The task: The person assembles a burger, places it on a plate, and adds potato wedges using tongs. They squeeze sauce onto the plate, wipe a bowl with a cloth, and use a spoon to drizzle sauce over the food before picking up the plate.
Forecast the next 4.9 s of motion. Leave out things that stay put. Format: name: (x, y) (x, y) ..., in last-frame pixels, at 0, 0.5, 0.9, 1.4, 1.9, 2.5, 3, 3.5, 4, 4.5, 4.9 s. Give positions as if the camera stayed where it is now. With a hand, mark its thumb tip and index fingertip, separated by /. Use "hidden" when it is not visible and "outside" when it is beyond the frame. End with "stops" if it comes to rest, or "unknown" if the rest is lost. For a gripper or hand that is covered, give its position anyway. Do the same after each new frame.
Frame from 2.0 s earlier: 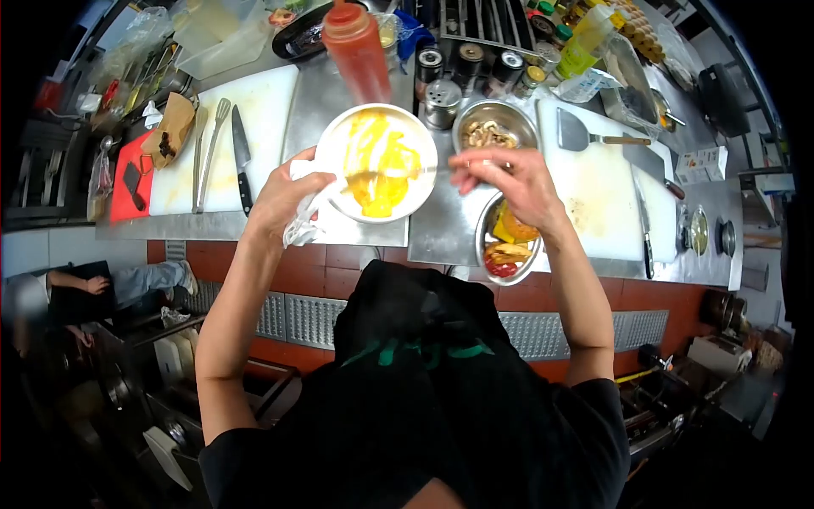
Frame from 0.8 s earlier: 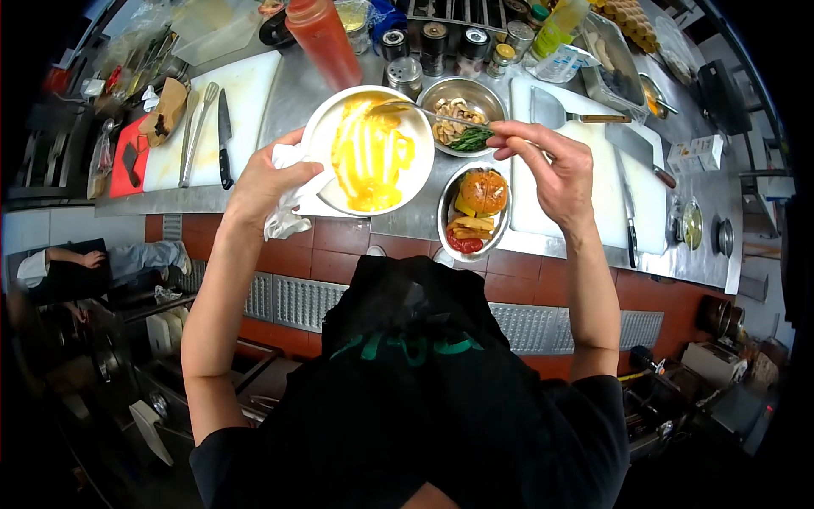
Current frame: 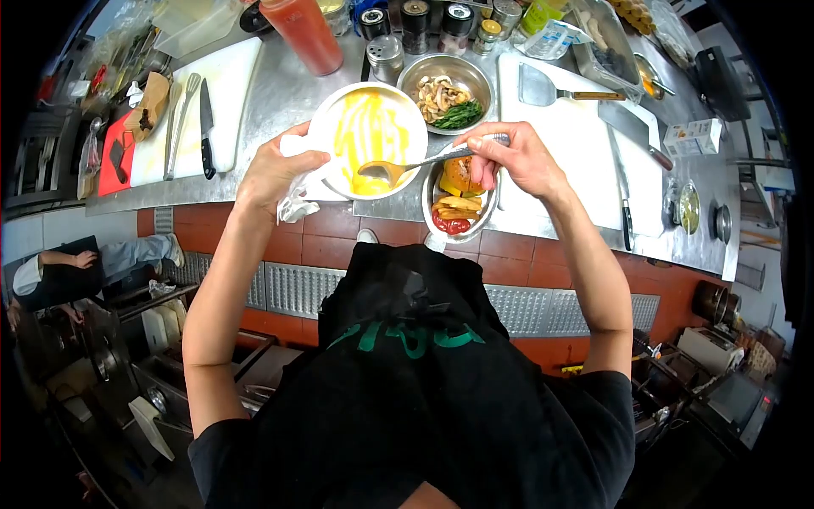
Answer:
white bowl of yellow sauce: (368, 141) (378, 126) (352, 144) (291, 165) (283, 160) (298, 160) stops
long metal spoon: (430, 160) (446, 146) (550, 147) (526, 149) (523, 147) (523, 146) (531, 147) (527, 148) (534, 149) (537, 157) (551, 193)
crumpled white paper towel: (296, 200) (299, 195) (296, 210) (280, 221) (277, 211) (408, 209) (460, 189) (460, 186) (474, 187) (470, 188) (466, 183)
left hand: (328, 157)/(320, 127) (336, 143)/(328, 118) (309, 165)/(310, 153) (270, 195)/(281, 189) (270, 186)/(274, 185) (405, 191)/(399, 180) (466, 180)/(462, 158) (460, 178)/(461, 160) (471, 184)/(486, 159) (458, 180)/(494, 163) (456, 172)/(504, 171)
right hand: (470, 143)/(457, 148) (509, 125)/(487, 134) (607, 159)/(585, 154) (570, 145)/(553, 146) (558, 136)/(541, 141) (559, 134)/(542, 137) (566, 136)/(548, 139) (559, 138)/(543, 141) (563, 143)/(548, 143) (569, 154)/(553, 153) (586, 212)/(571, 204)

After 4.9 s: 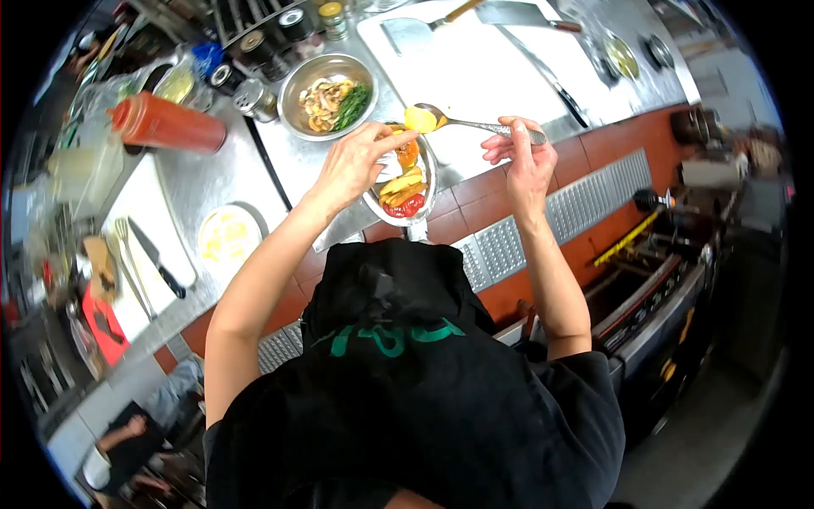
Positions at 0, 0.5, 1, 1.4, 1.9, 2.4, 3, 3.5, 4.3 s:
long metal spoon: (473, 125) (450, 193) (432, 194) (431, 193) (427, 192) (411, 190) (406, 196) (414, 200) (431, 168)
crumpled white paper towel: (388, 167) (376, 156) (383, 149) (361, 127) (382, 147) stops
left hand: (374, 162)/(414, 133) (371, 153)/(417, 140) (377, 155)/(416, 137) (363, 125)/(380, 119) (381, 157)/(411, 137) (378, 156)/(405, 136) (383, 157)/(412, 142) unknown
right hand: (517, 121)/(499, 122) (477, 206)/(468, 198) (443, 204)/(445, 198) (442, 203)/(443, 197) (434, 201)/(438, 196) (407, 204)/(414, 202) (407, 207)/(412, 205) (415, 210)/(419, 210) (432, 189)/(437, 177)

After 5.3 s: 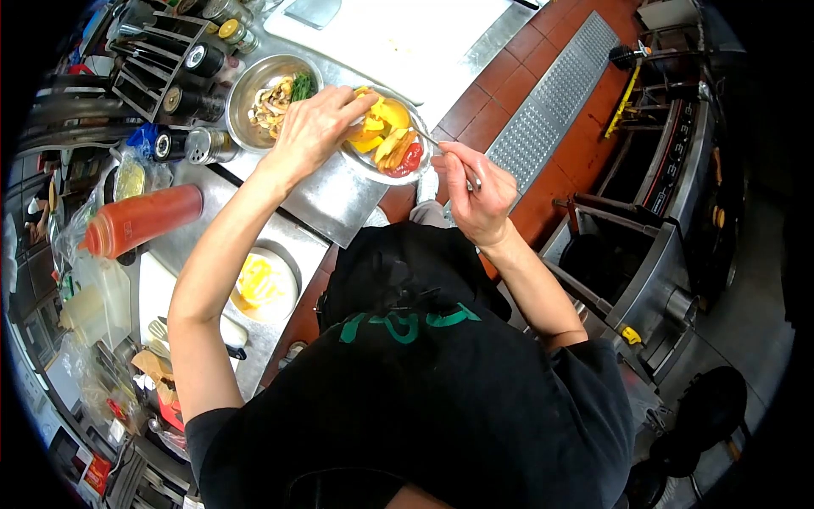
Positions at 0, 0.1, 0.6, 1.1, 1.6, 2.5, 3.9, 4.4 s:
long metal spoon: (430, 143) (432, 142) (419, 157) (419, 130) (418, 129) (387, 145) (399, 136) (398, 137)
right hand: (452, 154)/(448, 142) (455, 157)/(452, 145) (464, 144)/(448, 153) (472, 113)/(451, 127) (457, 117)/(436, 123) (396, 154)/(386, 141) (420, 134)/(401, 129) (417, 137)/(399, 131)

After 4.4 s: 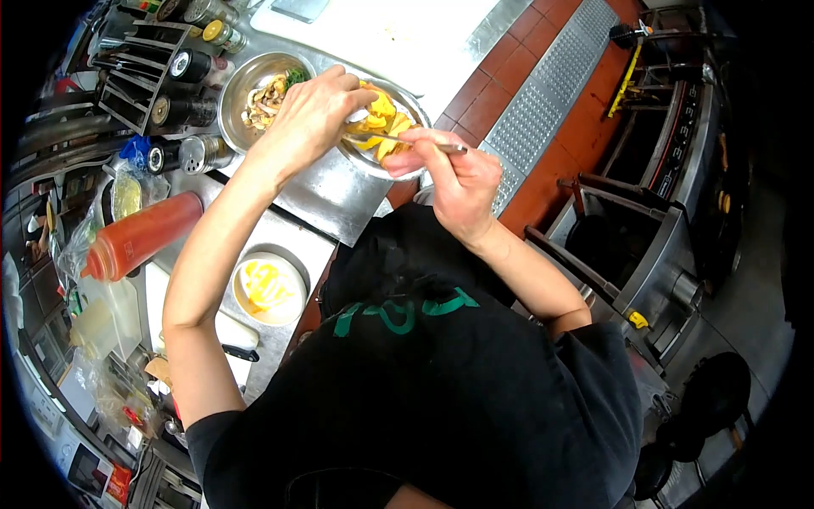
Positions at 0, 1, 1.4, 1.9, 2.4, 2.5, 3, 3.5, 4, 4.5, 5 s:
long metal spoon: (402, 140) (432, 164) (450, 134) (442, 129) (452, 114) (467, 117) (432, 67) (410, 90) (400, 65) (407, 54) (380, 38)
crumpled white paper towel: (356, 116) (353, 116) (353, 118) (350, 119) (350, 124) (352, 125) (344, 170) (370, 151) stops
left hand: (344, 108)/(370, 91) (339, 111)/(365, 92) (338, 114)/(366, 95) (332, 117)/(362, 96) (334, 118)/(362, 98) (333, 119)/(363, 96) (359, 140)/(333, 126) (350, 122)/(342, 127) stops
right hand: (422, 140)/(402, 133) (449, 182)/(450, 180) (500, 141)/(479, 132) (498, 127)/(474, 125) (509, 117)/(487, 115) (521, 118)/(500, 114) (484, 72)/(457, 57) (455, 101)/(439, 94) (444, 71)/(424, 64) (459, 37)/(436, 39) (411, 3)/(396, 18)

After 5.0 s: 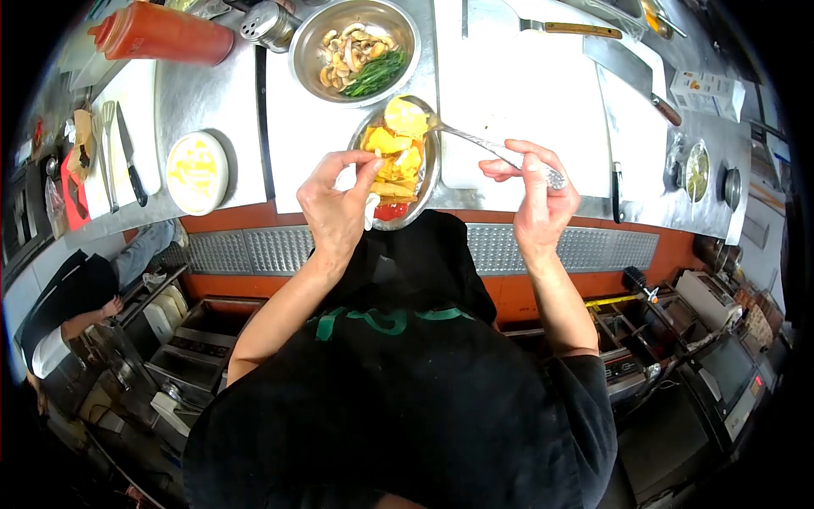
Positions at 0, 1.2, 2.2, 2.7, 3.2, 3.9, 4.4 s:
long metal spoon: (476, 140) (490, 155) (446, 95) (389, 101) (390, 83) (432, 74) (214, 152)
crumpled white paper towel: (360, 196) (367, 209) (355, 200) (351, 195) (353, 195) (297, 248) (231, 266)
left hand: (376, 162)/(369, 157) (373, 162)/(367, 157) (371, 173)/(361, 165) (373, 172)/(362, 165) (371, 171)/(360, 167) (313, 225)/(304, 224) (203, 232)/(214, 227)
right hand: (530, 154)/(507, 141) (544, 163)/(520, 154) (503, 77)/(474, 83) (421, 60)/(406, 80) (418, 38)/(407, 60) (483, 27)/(461, 43) (215, 118)/(223, 120)

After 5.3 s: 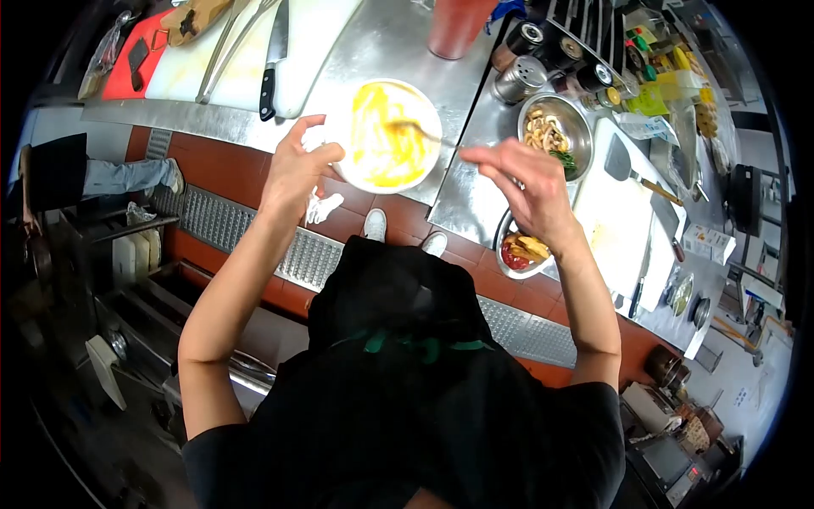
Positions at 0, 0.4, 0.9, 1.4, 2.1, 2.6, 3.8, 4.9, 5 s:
white bowl of yellow sauce: (384, 135) (402, 134) (397, 154) (369, 138) (375, 129) (373, 132) (368, 133) (419, 163) (423, 163)
long metal spoon: (446, 143) (477, 178) (438, 174) (540, 268) (566, 280) (582, 284) (578, 283) (462, 193) (473, 204)
crumpled white paper towel: (320, 204) (326, 200) (317, 205) (306, 190) (324, 190) (330, 204) (328, 208) (338, 221) (337, 216)
left hand: (340, 152)/(325, 123) (359, 149)/(351, 106) (356, 155)/(347, 123) (330, 145)/(322, 129) (349, 149)/(343, 143) (349, 157)/(346, 158) (338, 159)/(331, 163) (377, 175)/(368, 143) (382, 170)/(371, 136)
right hand: (479, 166)/(465, 150) (507, 183)/(496, 175) (485, 165)/(461, 167) (577, 301)/(560, 284) (592, 313)/(572, 295) (601, 305)/(585, 288) (590, 298)/(580, 286) (504, 199)/(487, 186) (518, 204)/(499, 193)

